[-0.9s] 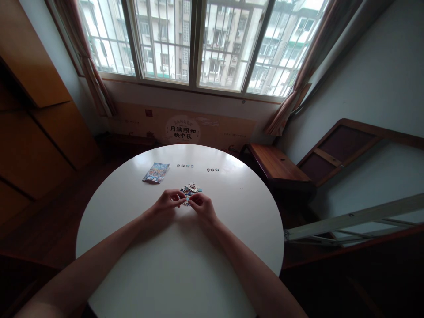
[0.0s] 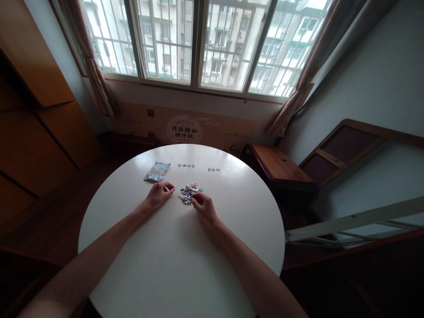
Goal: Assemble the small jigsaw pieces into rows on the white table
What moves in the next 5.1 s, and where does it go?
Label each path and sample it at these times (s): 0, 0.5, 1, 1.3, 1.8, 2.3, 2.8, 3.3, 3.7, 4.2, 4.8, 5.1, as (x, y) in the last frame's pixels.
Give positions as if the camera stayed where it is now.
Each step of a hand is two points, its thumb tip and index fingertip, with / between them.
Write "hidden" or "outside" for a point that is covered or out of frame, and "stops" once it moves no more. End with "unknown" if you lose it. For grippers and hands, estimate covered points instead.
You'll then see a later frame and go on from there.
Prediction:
small jigsaw piece: (175, 189) (175, 190) hidden hidden hidden hidden (196, 166) stops
left hand: (175, 190)/(174, 190) (176, 193)/(176, 193) (179, 189)/(180, 187) (187, 184)/(187, 181) (203, 176)/(198, 172) (205, 174)/(198, 169) (206, 173)/(198, 168) (206, 174)/(199, 168) (182, 176)/(180, 182) (178, 192)/(170, 196) (180, 197)/(172, 202) (182, 197)/(173, 203)
right hand: (191, 198)/(189, 199) (190, 198)/(189, 200) (190, 199)/(189, 199) (190, 198)/(189, 200) (190, 199)/(188, 200) (190, 199)/(188, 201) (189, 200)/(188, 201) (189, 200)/(187, 201) (190, 197)/(188, 200) (201, 196)/(199, 192) (197, 199)/(198, 195) (198, 199)/(198, 196)

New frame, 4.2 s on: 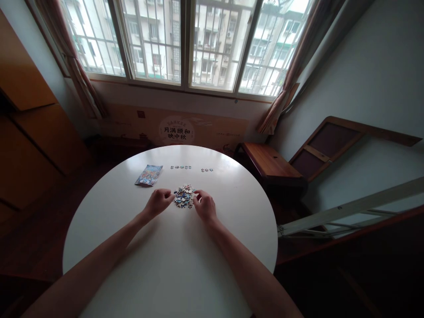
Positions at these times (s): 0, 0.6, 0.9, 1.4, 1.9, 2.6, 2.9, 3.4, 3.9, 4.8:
small jigsaw piece: hidden hidden hidden (194, 193) (185, 196) stops
left hand: (172, 195)/(163, 199) (175, 200)/(166, 206) (176, 199)/(167, 206) (177, 200)/(169, 208) (181, 196)/(183, 197) (182, 198)/(182, 196) stops

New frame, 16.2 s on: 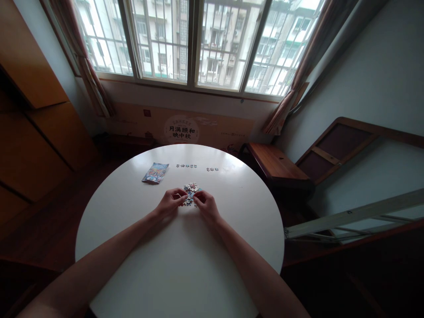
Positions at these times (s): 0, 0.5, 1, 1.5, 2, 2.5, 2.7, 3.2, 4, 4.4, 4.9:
small jigsaw piece: (191, 195) (191, 195) (192, 195) (192, 195) (192, 195) (206, 187) (213, 187) (215, 188) (220, 170) stops
right hand: (193, 197)/(193, 198) (193, 197)/(193, 198) (193, 197)/(193, 197) (193, 197)/(193, 198) (193, 197)/(193, 198) (209, 189)/(208, 190) (217, 189)/(216, 190) (213, 194)/(214, 192) (213, 176)/(223, 170) stops

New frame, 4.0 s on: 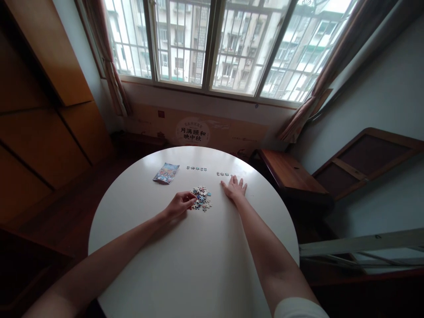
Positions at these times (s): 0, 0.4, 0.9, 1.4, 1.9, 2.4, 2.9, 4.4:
right hand: (222, 181)/(233, 176) (222, 180)/(232, 175) (222, 180)/(231, 174) (229, 180)/(236, 173) (215, 191)/(216, 188) (205, 197)/(202, 191) (203, 201)/(199, 197) (200, 204)/(198, 202)

